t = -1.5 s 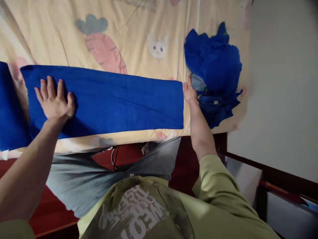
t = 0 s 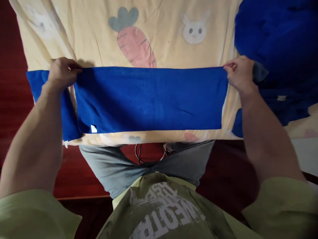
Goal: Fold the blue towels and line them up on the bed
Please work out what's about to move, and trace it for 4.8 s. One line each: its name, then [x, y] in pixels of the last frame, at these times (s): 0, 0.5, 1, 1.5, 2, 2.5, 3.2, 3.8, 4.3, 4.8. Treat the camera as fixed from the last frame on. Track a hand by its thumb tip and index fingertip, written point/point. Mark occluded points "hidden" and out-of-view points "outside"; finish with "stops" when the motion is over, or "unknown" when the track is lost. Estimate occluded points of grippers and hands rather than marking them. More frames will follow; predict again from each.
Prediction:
left hand: [77, 61]/[83, 69] [135, 83]/[127, 68] [131, 106]/[123, 91] [112, 110]/[102, 98] [113, 110]/[102, 98] [137, 117]/[131, 101] [129, 113]/[119, 98] [96, 75]/[78, 66] [102, 118]/[93, 104] [108, 145]/[94, 137]
right hand: [225, 68]/[222, 66] [171, 76]/[177, 62] [167, 97]/[173, 83] [221, 114]/[228, 108] [222, 121]/[226, 119] [158, 111]/[160, 96] [185, 105]/[191, 90] [194, 73]/[206, 65] [199, 102]/[206, 88] [209, 133]/[215, 121]

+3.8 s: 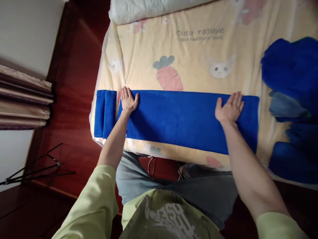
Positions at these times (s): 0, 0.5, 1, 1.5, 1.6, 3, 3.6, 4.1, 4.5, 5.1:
long blue towel: [177, 119] [177, 119] [177, 119] [177, 119] [177, 119] [176, 118] [179, 117] [181, 116] [183, 117] [191, 132]
left hand: [138, 94]/[128, 88] [135, 125]/[131, 114] [133, 148]/[125, 139] [156, 173]/[158, 165] [161, 177]/[164, 169] [179, 143]/[177, 150] [181, 144]/[178, 151] [182, 145]/[180, 151] [183, 150]/[180, 157] [118, 164]/[122, 151]
right hand: [221, 99]/[235, 93] [226, 126]/[235, 114] [239, 162]/[247, 150] [232, 176]/[237, 165] [233, 176]/[234, 164] [178, 92]/[179, 91] [178, 86]/[180, 84] [176, 85]/[182, 83] [182, 80]/[190, 78] unknown

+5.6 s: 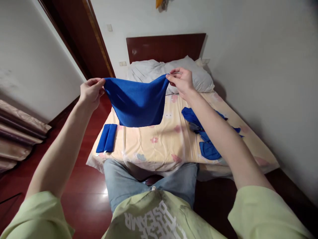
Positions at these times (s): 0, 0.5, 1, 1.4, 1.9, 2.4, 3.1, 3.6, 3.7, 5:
long blue towel: [138, 102] [132, 104] [130, 107] [130, 106] [145, 116] [150, 132] [151, 120] [151, 138] [151, 139] [151, 141]
left hand: [107, 78]/[102, 81] [94, 79]/[85, 79] [89, 79]/[83, 78] [89, 80]/[82, 83] [104, 101]/[100, 99] [123, 109]/[121, 108] [134, 133]/[132, 132] [135, 154]/[134, 156] [134, 156]/[134, 157] [136, 137]/[137, 137]
right hand: [164, 74]/[170, 73] [163, 73]/[169, 73] [159, 82]/[164, 73] [163, 80]/[167, 79] [186, 95]/[193, 90] [183, 108]/[189, 103] [171, 133]/[173, 132] [168, 151]/[170, 152] unknown

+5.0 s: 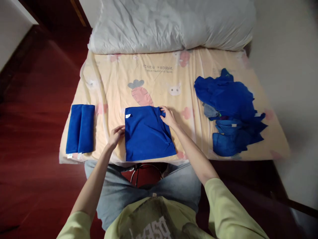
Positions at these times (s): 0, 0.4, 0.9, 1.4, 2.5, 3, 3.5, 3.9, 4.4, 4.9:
long blue towel: [148, 133] [149, 133] [149, 133] [148, 126] [149, 127] [148, 128] [149, 128] [150, 128] [150, 127] [150, 117]
left hand: [125, 129]/[126, 127] [128, 117]/[128, 114] [127, 113]/[128, 111] [124, 106]/[123, 101] [127, 153]/[127, 151] [124, 155]/[125, 155] [126, 113]/[125, 112] [129, 104]/[128, 104] [132, 104]/[131, 102] [132, 96]/[129, 95]
right hand: [162, 116]/[159, 107] [167, 109]/[168, 107] [167, 107]/[167, 107] [167, 105]/[166, 104] [172, 150]/[174, 144] [173, 153]/[176, 153] [167, 109]/[167, 109] [168, 104]/[167, 106] [166, 101]/[167, 103] [167, 95]/[167, 96]

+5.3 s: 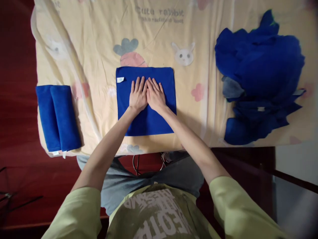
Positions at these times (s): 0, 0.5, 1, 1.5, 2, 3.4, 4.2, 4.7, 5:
long blue towel: [146, 101] [146, 101] [146, 101] [146, 101] [146, 101] [148, 110] [148, 105] stops
left hand: [152, 92]/[150, 80] [137, 82]/[129, 70] [141, 92]/[137, 77] [136, 132]/[138, 118] [124, 141]/[130, 130] [123, 145]/[126, 140] [119, 131]/[120, 128] [118, 127]/[119, 126] [118, 126]/[120, 124]
right hand: [145, 88]/[145, 78] [157, 79]/[162, 69] [154, 86]/[156, 72] [163, 125]/[160, 112] [174, 137]/[168, 129] [178, 139]/[171, 138] [178, 127]/[177, 125] [178, 127]/[180, 130] [178, 126]/[180, 130]

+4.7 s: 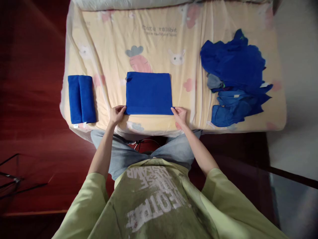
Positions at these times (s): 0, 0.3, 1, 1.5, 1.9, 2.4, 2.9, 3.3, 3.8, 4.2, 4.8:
long blue towel: [149, 94] [149, 93] [149, 94] [148, 95] [149, 94] [148, 94] [148, 99] [149, 107] stops
left hand: [126, 107]/[126, 108] [126, 106]/[127, 107] [126, 105]/[126, 107] [125, 107]/[126, 106] [129, 118]/[132, 109] [129, 113]/[133, 108] [128, 120]/[132, 116] [125, 128]/[132, 123] [126, 124]/[128, 119] [125, 120]/[126, 119] [125, 115]/[125, 116]
right hand: [172, 107]/[173, 112] [172, 106]/[174, 112] [171, 105]/[172, 111] [170, 106]/[171, 105] [171, 117]/[164, 109] [170, 113]/[163, 107] [172, 118]/[163, 114] [173, 127]/[165, 121] [173, 124]/[167, 118] [172, 119]/[170, 116] [171, 115]/[170, 115]

